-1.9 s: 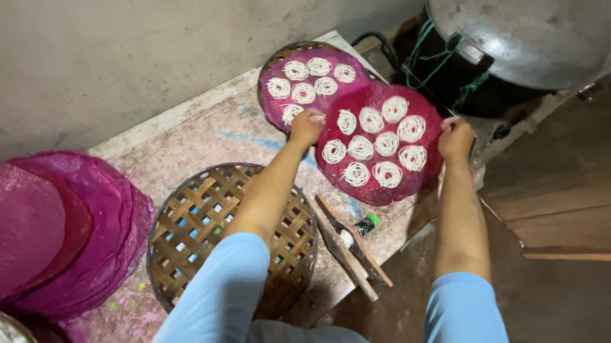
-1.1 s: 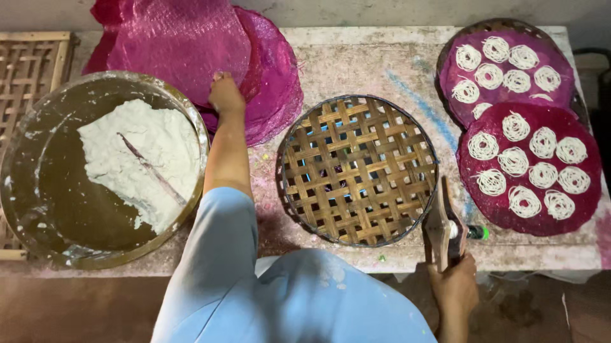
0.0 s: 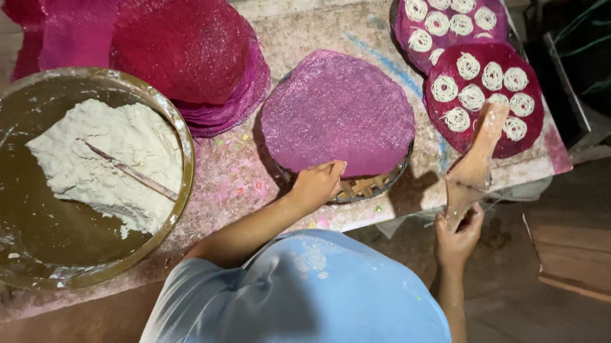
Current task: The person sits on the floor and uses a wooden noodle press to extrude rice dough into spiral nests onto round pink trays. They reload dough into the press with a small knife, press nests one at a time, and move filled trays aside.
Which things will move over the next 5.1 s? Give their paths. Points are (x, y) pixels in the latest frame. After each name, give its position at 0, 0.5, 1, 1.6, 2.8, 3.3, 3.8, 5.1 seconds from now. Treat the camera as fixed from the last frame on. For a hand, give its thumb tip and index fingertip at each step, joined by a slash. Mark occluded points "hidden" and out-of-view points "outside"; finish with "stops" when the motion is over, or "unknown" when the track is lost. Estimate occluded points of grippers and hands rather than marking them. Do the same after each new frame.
wooden noodle press: (472, 171) (336, 164) (308, 148) (324, 142) (300, 111) (289, 96) (301, 91) (95, 304)
left hand: (338, 180)/(339, 167) (273, 97)/(311, 104) (239, 95)/(261, 111) (255, 94)/(275, 108) (213, 65)/(245, 77) (213, 57)/(239, 70) (234, 59)/(257, 61) (146, 269)/(159, 254)
right hand: (438, 215)/(465, 198) (382, 186)/(365, 208) (339, 159)/(351, 187) (353, 149)/(366, 172) (335, 114)/(341, 141) (320, 98)/(330, 120) (333, 92)/(342, 112) (152, 258)/(151, 231)

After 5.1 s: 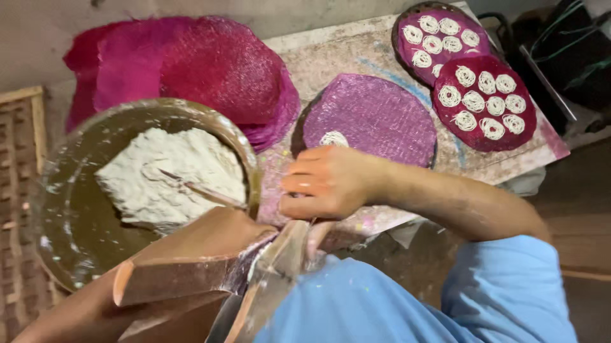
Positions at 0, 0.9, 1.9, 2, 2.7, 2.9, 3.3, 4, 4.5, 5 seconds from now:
wooden noodle press: (250, 276) (119, 220) (34, 219) (38, 218) (49, 201) (87, 208) (103, 205) (96, 192) (64, 176) (88, 165)
small knife: (202, 191) hidden (144, 236) (149, 233) (205, 226) (195, 202) (130, 217) (145, 192) (127, 185) (162, 194)
left hand: (268, 253)/(273, 241) (133, 252)/(148, 233) (68, 226)/(50, 219) (73, 226)/(58, 219) (85, 209)/(51, 181) (108, 222)/(86, 185) (113, 220)/(103, 192) (92, 199)/(70, 159) (94, 183)/(62, 153) (96, 177)/(42, 138)
right hand: (300, 228)/(297, 205) (177, 186)/(158, 167) (171, 239)/(145, 221) (175, 238)/(152, 220) (210, 231)/(197, 220) (197, 209)/(190, 198) (139, 228)/(115, 217) (166, 203)/(141, 186) (141, 208)/(122, 184) (165, 214)/(153, 188)

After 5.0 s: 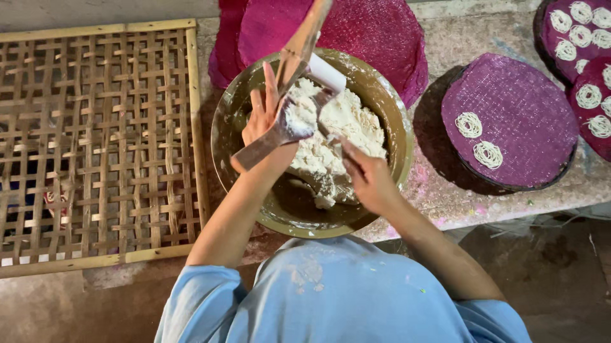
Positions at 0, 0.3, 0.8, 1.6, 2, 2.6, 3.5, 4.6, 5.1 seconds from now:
light purple round mesh sheet: (510, 120) (510, 120) (510, 120) (510, 120) (510, 120) (510, 120) (533, 123) (533, 99) (533, 99)
wooden noodle press: (294, 105) (291, 120) (287, 135) (281, 107) (314, 136) (343, 218) outside (566, 120) (527, 105)
small knife: (334, 145) (359, 156) (362, 151) (322, 157) (343, 188) stops
left hand: (294, 118)/(268, 72) (274, 115)/(271, 81) (300, 154)/(298, 120) (281, 125)/(249, 80) (314, 173)/(321, 154) (351, 240)/(364, 216) (496, 81)/(479, 64) (529, 62)/(558, 44) (474, 57)/(489, 58)
right hand: (349, 164)/(341, 138) (368, 163)/(360, 156) (399, 166)/(377, 145) (330, 170)/(324, 146) (394, 120)/(384, 94) (367, 235)/(361, 209) outside/(610, 199) (607, 138)/(553, 161) (562, 120)/(548, 154)

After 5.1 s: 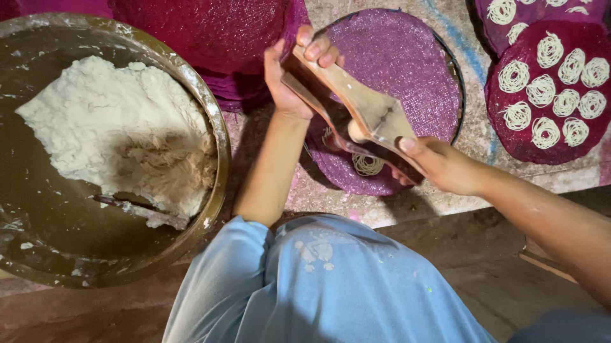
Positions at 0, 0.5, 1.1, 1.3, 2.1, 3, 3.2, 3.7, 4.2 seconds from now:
wooden noodle press: (361, 116) (367, 112) (396, 94) (427, 92) (382, 125) (354, 108) (365, 110) (372, 100) (370, 97)
left hand: (282, 43)/(301, 47) (285, 42)/(304, 48) (335, 107)/(330, 88) (339, 147)/(342, 108) (265, 69)/(310, 33) (257, 31)/(286, 49) (276, 45)/(301, 59) (316, 72)/(350, 92) (288, 61)/(313, 50)
right hand: (407, 138)/(397, 173) (408, 136)/(411, 168) (429, 132)/(413, 138) (460, 135)/(425, 136) (437, 145)/(392, 154) (395, 125)/(395, 151) (407, 128)/(415, 156) (410, 121)/(408, 138) (417, 113)/(404, 146)

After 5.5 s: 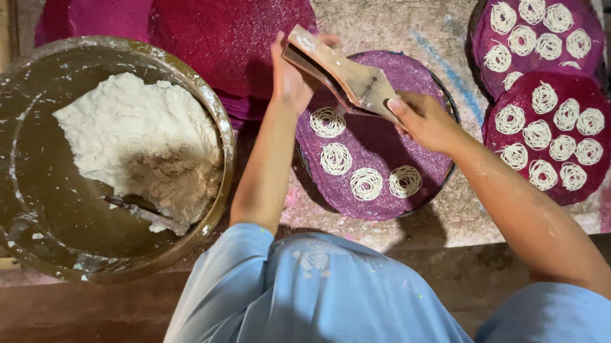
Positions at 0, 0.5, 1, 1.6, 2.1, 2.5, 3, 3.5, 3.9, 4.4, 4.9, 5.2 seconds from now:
wooden noodle press: (355, 90) (374, 69) (375, 59) (362, 56) (383, 50) (403, 37) (454, 82) (465, 123) (381, 179) outside (126, 211) (97, 172)
left hand: (282, 36)/(314, 44) (312, 91)/(306, 69) outside/(314, 5) outside/(309, 4) outside/(365, 12) (351, 31)/(356, 43) (332, 107)/(346, 104) (323, 111)/(338, 107) (333, 200)/(354, 157) outside/(159, 313) (68, 225)/(104, 217) (105, 208)/(121, 200)
right hand: (390, 101)/(387, 116) (404, 92)/(402, 111) (414, 73)/(407, 84) (401, 65)/(407, 90) (421, 61)/(422, 81) (430, 56)/(424, 79) (482, 108)/(451, 122) (486, 163)/(447, 169) (400, 224)/(404, 211) outside/(191, 327) (166, 225)/(136, 226) (72, 232)/(40, 210)

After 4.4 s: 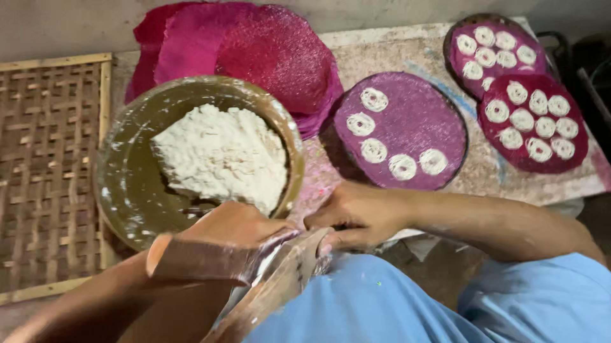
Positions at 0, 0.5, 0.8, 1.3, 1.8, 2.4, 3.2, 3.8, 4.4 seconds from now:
wooden noodle press: (263, 276) (217, 205) (200, 169) (164, 164) (174, 165) (179, 164) (160, 176) (159, 157) (114, 148)
small knife: (199, 211) (199, 211) (199, 211) (199, 211) (199, 211) (199, 211) (239, 153) (235, 144) (230, 178)
left hand: (270, 266)/(292, 239) (171, 221)/(196, 215) (207, 199)/(215, 194) (183, 176)/(154, 140) (179, 183)/(155, 135) (181, 174)/(161, 134) (143, 212)/(154, 198) (156, 189)/(174, 177) (151, 175)/(147, 159)
right hand: (324, 255)/(326, 236) (284, 178)/(265, 177) (232, 175)/(223, 149) (185, 188)/(178, 179) (157, 206)/(148, 194) (191, 193)/(156, 179) (274, 169)/(263, 150) (259, 161)/(247, 144) (251, 187)/(236, 171)

